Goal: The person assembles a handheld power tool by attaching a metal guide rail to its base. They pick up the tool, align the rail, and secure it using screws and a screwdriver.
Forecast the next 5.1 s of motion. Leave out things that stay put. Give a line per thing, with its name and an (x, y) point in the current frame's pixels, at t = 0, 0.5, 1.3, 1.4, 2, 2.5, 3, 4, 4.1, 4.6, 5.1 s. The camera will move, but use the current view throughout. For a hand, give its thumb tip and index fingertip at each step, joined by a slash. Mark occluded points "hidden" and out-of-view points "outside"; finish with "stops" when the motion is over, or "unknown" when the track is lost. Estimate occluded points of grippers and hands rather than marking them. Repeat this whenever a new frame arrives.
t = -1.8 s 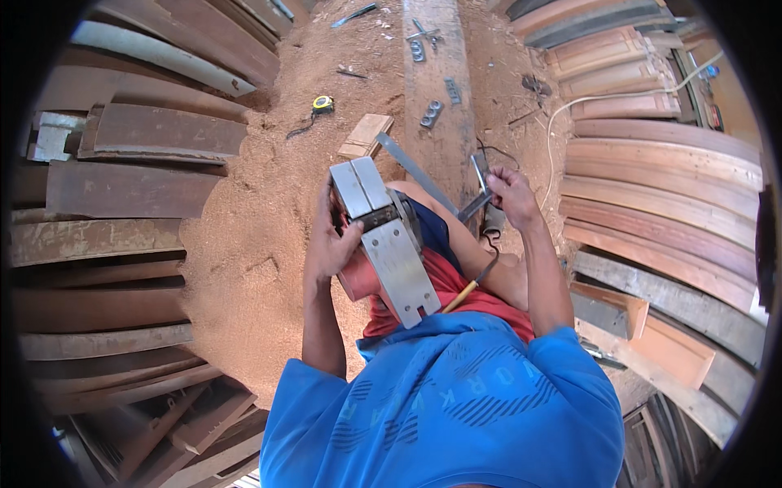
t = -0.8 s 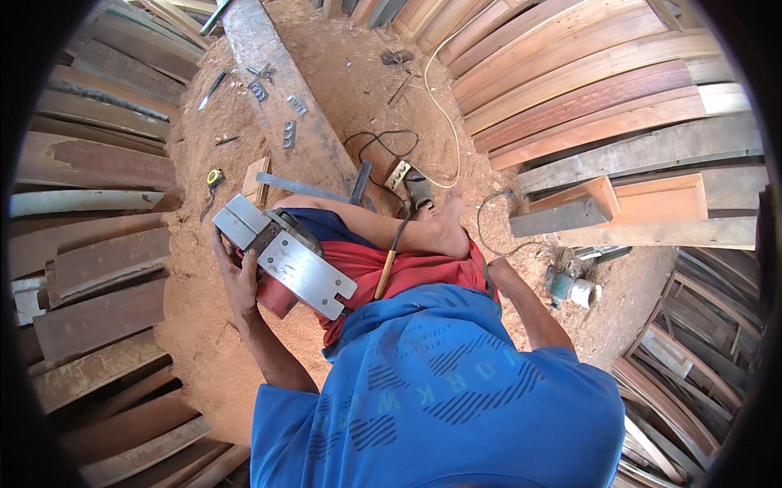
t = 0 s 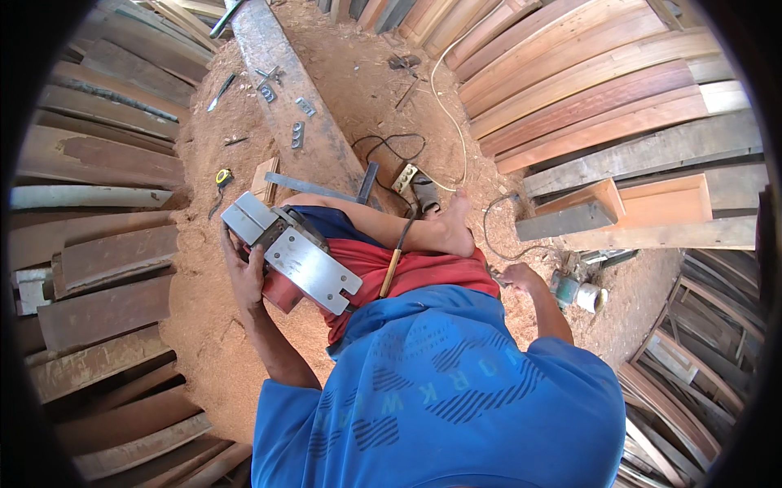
planer blade with shiny edge: (499, 278) (458, 263) (317, 212) (319, 210) (270, 227) (265, 234) (270, 234) (284, 222) (284, 222) (281, 231) (278, 237)
left hand: (259, 248)/(227, 221) (263, 251)/(226, 221) (261, 252)/(231, 222) (262, 250)/(230, 222) (267, 256)/(258, 249) (257, 251)/(258, 251) (262, 252)/(262, 250) (262, 253)/(239, 241) stops
right hand: (499, 279)/(502, 279) (494, 242)/(494, 245) (323, 217)/(311, 213) (322, 213)/(314, 213) (278, 232)/(272, 228) (368, 168)/(377, 167) (329, 196)/(322, 195) (300, 208)/(300, 204) (300, 209)/(300, 203) (297, 217)/(298, 213) (293, 225)/(294, 223)

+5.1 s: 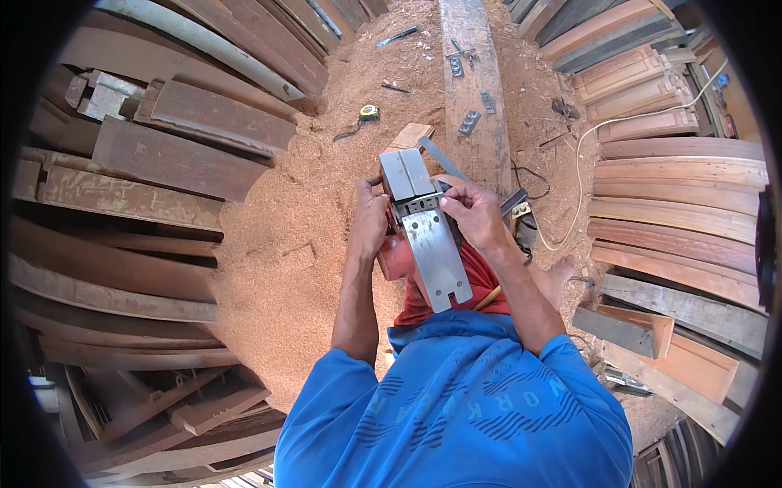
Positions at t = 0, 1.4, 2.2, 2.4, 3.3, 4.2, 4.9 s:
planer blade with shiny edge: (422, 203) (417, 202) (415, 205) (415, 209) (414, 224) stops
left hand: (383, 200)/(383, 181) (396, 205)/(379, 181) (394, 207)/(378, 183) (394, 209)/(378, 185) (393, 227)/(369, 203) stops
right hand: (443, 201)/(444, 200) (439, 211)/(437, 204) (441, 210)/(439, 200) (488, 177)/(498, 179) (473, 76)/(468, 61) (480, 73)/(479, 74) (493, 72)/(492, 71)

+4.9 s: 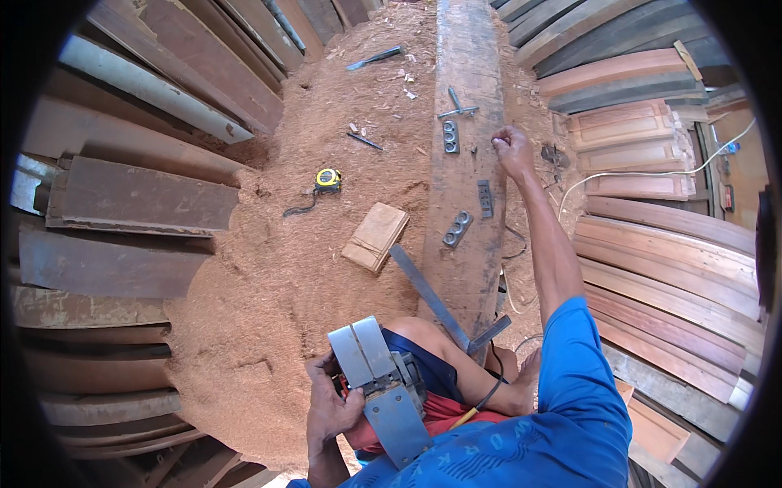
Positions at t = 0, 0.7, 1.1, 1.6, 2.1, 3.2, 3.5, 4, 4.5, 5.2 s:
metal clamp plate with three holes: (450, 137) (450, 137) (450, 137) (450, 137) (450, 137) (448, 138) (458, 159) (467, 174) (466, 170) (472, 170)
small dark bolts: (497, 143) (469, 257) (466, 258) stops
right hand: (496, 141)/(495, 138) (472, 251)/(471, 245) (478, 258)/(474, 244) (489, 244)/(487, 231) (485, 132)/(486, 122) (450, 145)/(450, 124) (461, 161)/(460, 141) (465, 169)/(464, 149) (468, 171)/(468, 146) (468, 171)/(472, 149)

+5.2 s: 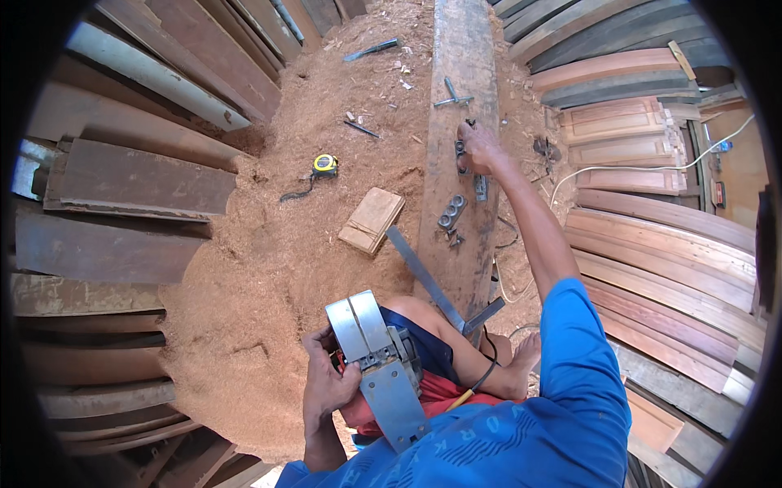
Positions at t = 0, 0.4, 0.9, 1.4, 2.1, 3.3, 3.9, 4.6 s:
red electric hand planer with silver base: (378, 368) (379, 370) (379, 361) (398, 383) (401, 377) (393, 381) (394, 379) (395, 385)
planer blade with shiny edge: (375, 357) (373, 354) (374, 341) (404, 368) (403, 359) hidden hidden hidden
metal clamp plate with three holes: (462, 156) (506, 202) (499, 236) (502, 344) (476, 380) (417, 391) (407, 390) (400, 397)
left hand: (352, 363)/(327, 330) (350, 358)/(330, 324) (352, 344)/(328, 313) (377, 370)/(357, 335) (381, 362)/(362, 328) (365, 371)/(355, 330) (361, 364)/(354, 329) (367, 367)/(358, 328)
right hand: (458, 158)/(462, 138) (509, 198)/(507, 205) (507, 236)/(503, 242) (511, 314)/(507, 305) (490, 351)/(489, 338) (436, 375)/(435, 351) (424, 375)/(424, 353) (416, 381)/(420, 359)

